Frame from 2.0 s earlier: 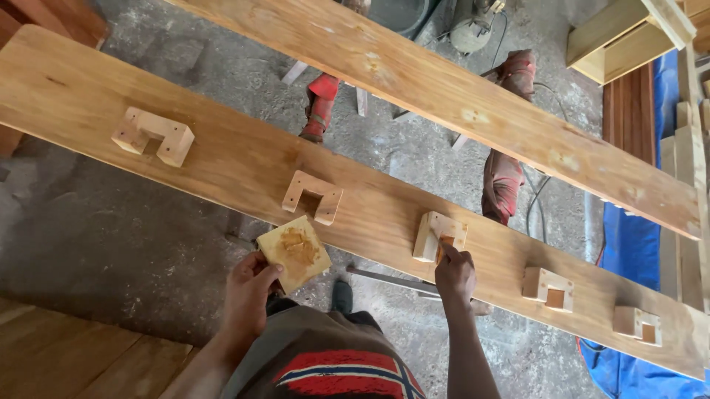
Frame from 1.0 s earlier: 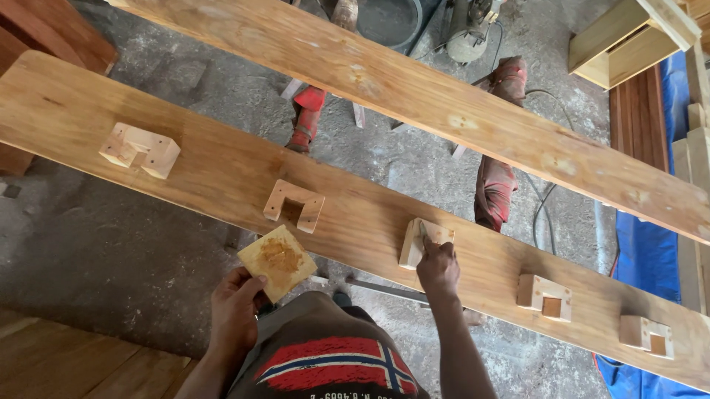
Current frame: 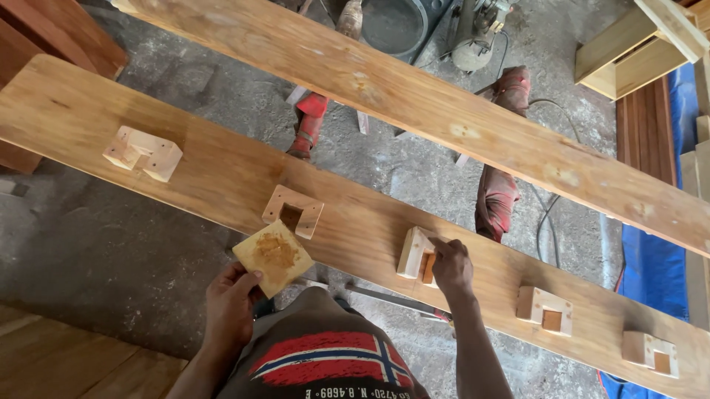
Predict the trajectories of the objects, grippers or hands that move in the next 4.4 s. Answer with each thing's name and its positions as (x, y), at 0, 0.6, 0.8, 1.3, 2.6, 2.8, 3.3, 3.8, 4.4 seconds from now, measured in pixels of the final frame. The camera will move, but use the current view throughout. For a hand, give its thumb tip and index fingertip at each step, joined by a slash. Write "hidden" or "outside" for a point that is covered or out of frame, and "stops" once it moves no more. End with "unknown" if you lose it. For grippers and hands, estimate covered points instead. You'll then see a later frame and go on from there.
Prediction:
square wooden palette with brown filler: (273, 257) (265, 258) (264, 259) (275, 260) (249, 251) (233, 263) (229, 274) (231, 268) (231, 267)
narrow metal putty knife: (433, 242) (427, 242) (428, 240) (392, 256) (349, 246) (338, 243) (332, 240) (332, 238) (340, 236)
left hand: (256, 272)/(259, 264) (250, 273)/(251, 267) (248, 274)/(250, 268) (260, 275)/(259, 262) (241, 268)/(241, 261) (225, 279)/(225, 273) (219, 290)/(219, 283) (221, 285)/(222, 278) (222, 283)/(223, 277)
right hand: (440, 250)/(432, 239) (437, 253)/(428, 241) (437, 251)/(430, 241) (404, 267)/(397, 254) (363, 251)/(355, 245) (349, 253)/(341, 244) (348, 248)/(335, 241) (347, 245)/(336, 239) (353, 243)/(346, 236)

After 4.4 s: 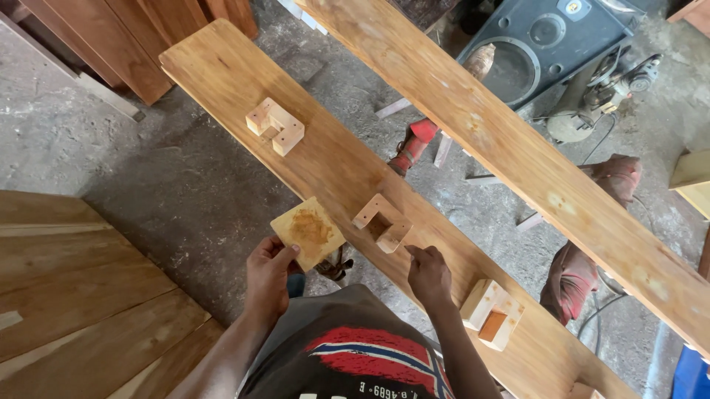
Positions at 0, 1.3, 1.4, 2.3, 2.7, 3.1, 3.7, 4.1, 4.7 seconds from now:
square wooden palette with brown filler: (307, 233) (299, 233) (300, 232) (300, 236) (291, 238) (293, 240) (287, 243) (280, 239) (283, 247)
narrow metal putty knife: (403, 245) (415, 230) (412, 230) (381, 227) (389, 225) (385, 227) (385, 232) (394, 238) (395, 224)
left hand: (295, 243)/(295, 238) (285, 244)/(286, 237) (286, 244)/(287, 237) (286, 247)/(287, 240) (278, 249)/(279, 244) (279, 251)/(281, 245) (271, 255)/(273, 249) (266, 250)/(269, 246) (271, 259)/(271, 253)
right hand: (414, 257)/(408, 248) (428, 239)/(421, 232) (422, 241)/(417, 233) (391, 239)/(383, 230) (400, 235)/(392, 226) (396, 241)/(387, 230) (395, 243)/(385, 231) (402, 249)/(395, 239) (403, 237)/(394, 225)

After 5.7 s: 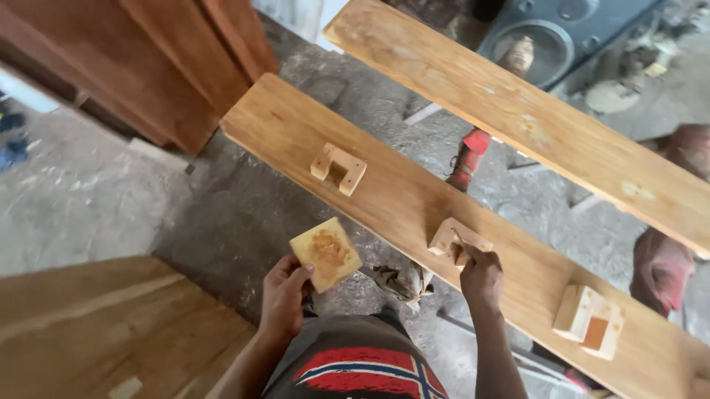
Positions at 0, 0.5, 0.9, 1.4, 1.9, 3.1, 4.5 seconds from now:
square wooden palette with brown filler: (326, 254) (284, 224) (297, 219) (298, 214) (298, 214) (311, 215) (300, 214)
narrow metal putty knife: (461, 242) (470, 244) (465, 246) (468, 234) (460, 237) (463, 238) (323, 216)
left hand: (308, 266)/(313, 258) (268, 237)/(270, 233) (281, 230)/(282, 226) (283, 225)/(284, 221) (282, 224)/(284, 220) (294, 226)/(297, 223) (285, 221)/(289, 214)
right hand: (473, 256)/(467, 245) (474, 255)/(472, 243) (467, 255)/(466, 244) (478, 250)/(470, 237) (472, 248)/(463, 239) (470, 247)/(463, 236) (336, 232)/(325, 216)

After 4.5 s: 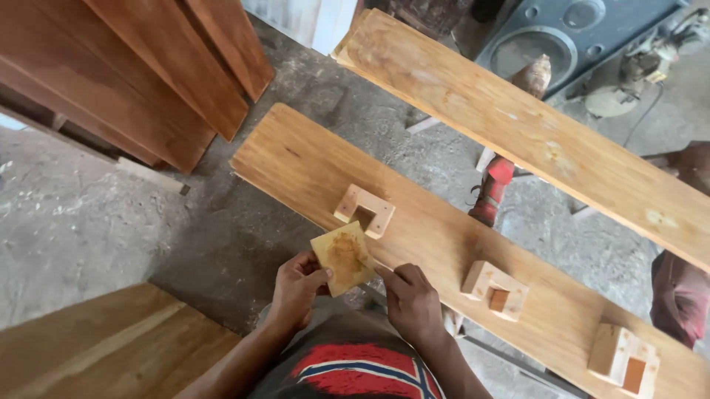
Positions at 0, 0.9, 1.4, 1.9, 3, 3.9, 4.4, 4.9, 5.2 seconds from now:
square wooden palette with brown filler: (344, 258) (303, 220) (298, 215) (294, 216) (303, 218) stops
narrow metal putty knife: (375, 267) (417, 265) (415, 261) (421, 265) (417, 257) (422, 263) (426, 252) (416, 262) (411, 265)
left hand: (330, 268)/(331, 258) (286, 229)/(291, 224) (282, 224)/(286, 217) (279, 224)/(283, 218) (286, 228)/(290, 222) (285, 230)/(288, 224) stops
right hand: (389, 283)/(379, 268) (420, 282)/(423, 267) (420, 277)/(418, 263) (427, 279)/(427, 268) (426, 273)/(421, 259) (428, 275)/(423, 264) (435, 269)/(429, 258) (422, 275)/(417, 263) (418, 276)/(413, 264)

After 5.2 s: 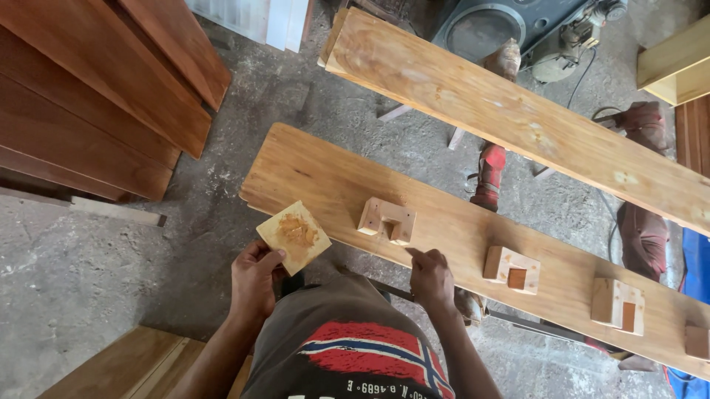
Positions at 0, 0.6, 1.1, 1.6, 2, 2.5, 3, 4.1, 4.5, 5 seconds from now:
square wooden palette with brown filler: (293, 237) (293, 241) (287, 247) (288, 243) (288, 244) (298, 246) (311, 245) (299, 244) (273, 259) (262, 263)
narrow metal putty knife: (407, 250) (420, 223) (415, 230) (423, 219) (422, 219) (414, 221) (404, 242) stops
left hand: (280, 251)/(281, 246) (278, 254)/(279, 247) (274, 261)/(275, 254) (275, 257)/(276, 250) (274, 257)/(274, 252) (283, 258)/(284, 253) (295, 258)/(297, 252) (286, 256)/(287, 248) (260, 272)/(260, 267) (249, 278)/(250, 271)
right hand: (416, 259)/(409, 249) (428, 232)/(420, 221) (426, 243)/(418, 232) (433, 232)/(427, 222) (427, 232)/(422, 219) (421, 235)/(417, 222) (412, 252)/(407, 239) (416, 258)/(412, 246) (406, 252)/(402, 241) (414, 256)/(405, 243)

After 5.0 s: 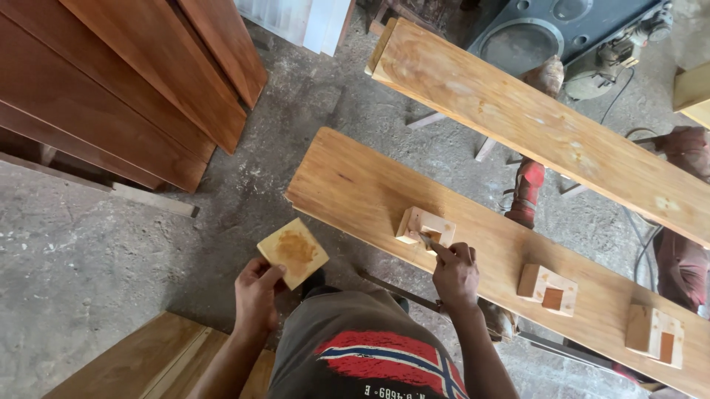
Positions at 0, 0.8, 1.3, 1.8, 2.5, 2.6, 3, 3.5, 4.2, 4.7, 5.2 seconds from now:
square wooden palette with brown filler: (293, 253) (312, 242) (311, 241) (313, 242) (307, 246) (311, 245) (315, 245) (279, 254) (243, 313) (209, 272) (172, 227)
narrow metal putty knife: (430, 244) (424, 240) (422, 240) (423, 244) (434, 226) (434, 226) (434, 226) (409, 229) (310, 184) (333, 208) (341, 218)
left hand: (280, 266)/(280, 260) (299, 257)/(298, 252) (297, 253)/(297, 247) (299, 254)/(298, 249) (294, 257)/(294, 248) (296, 258)/(297, 251) (302, 257)/(302, 252) (268, 269)/(267, 264) (234, 329)/(232, 324) (194, 288)/(196, 283) (154, 239)/(159, 235)
right hand: (440, 258)/(432, 245) (434, 253)/(426, 243) (427, 250)/(421, 240) (430, 255)/(423, 244) (444, 239)/(437, 227) (439, 236)/(433, 226) (438, 234)/(433, 225) (417, 237)/(410, 231) (320, 192)/(309, 183) (344, 215)/(334, 207) (347, 231)/(341, 223)

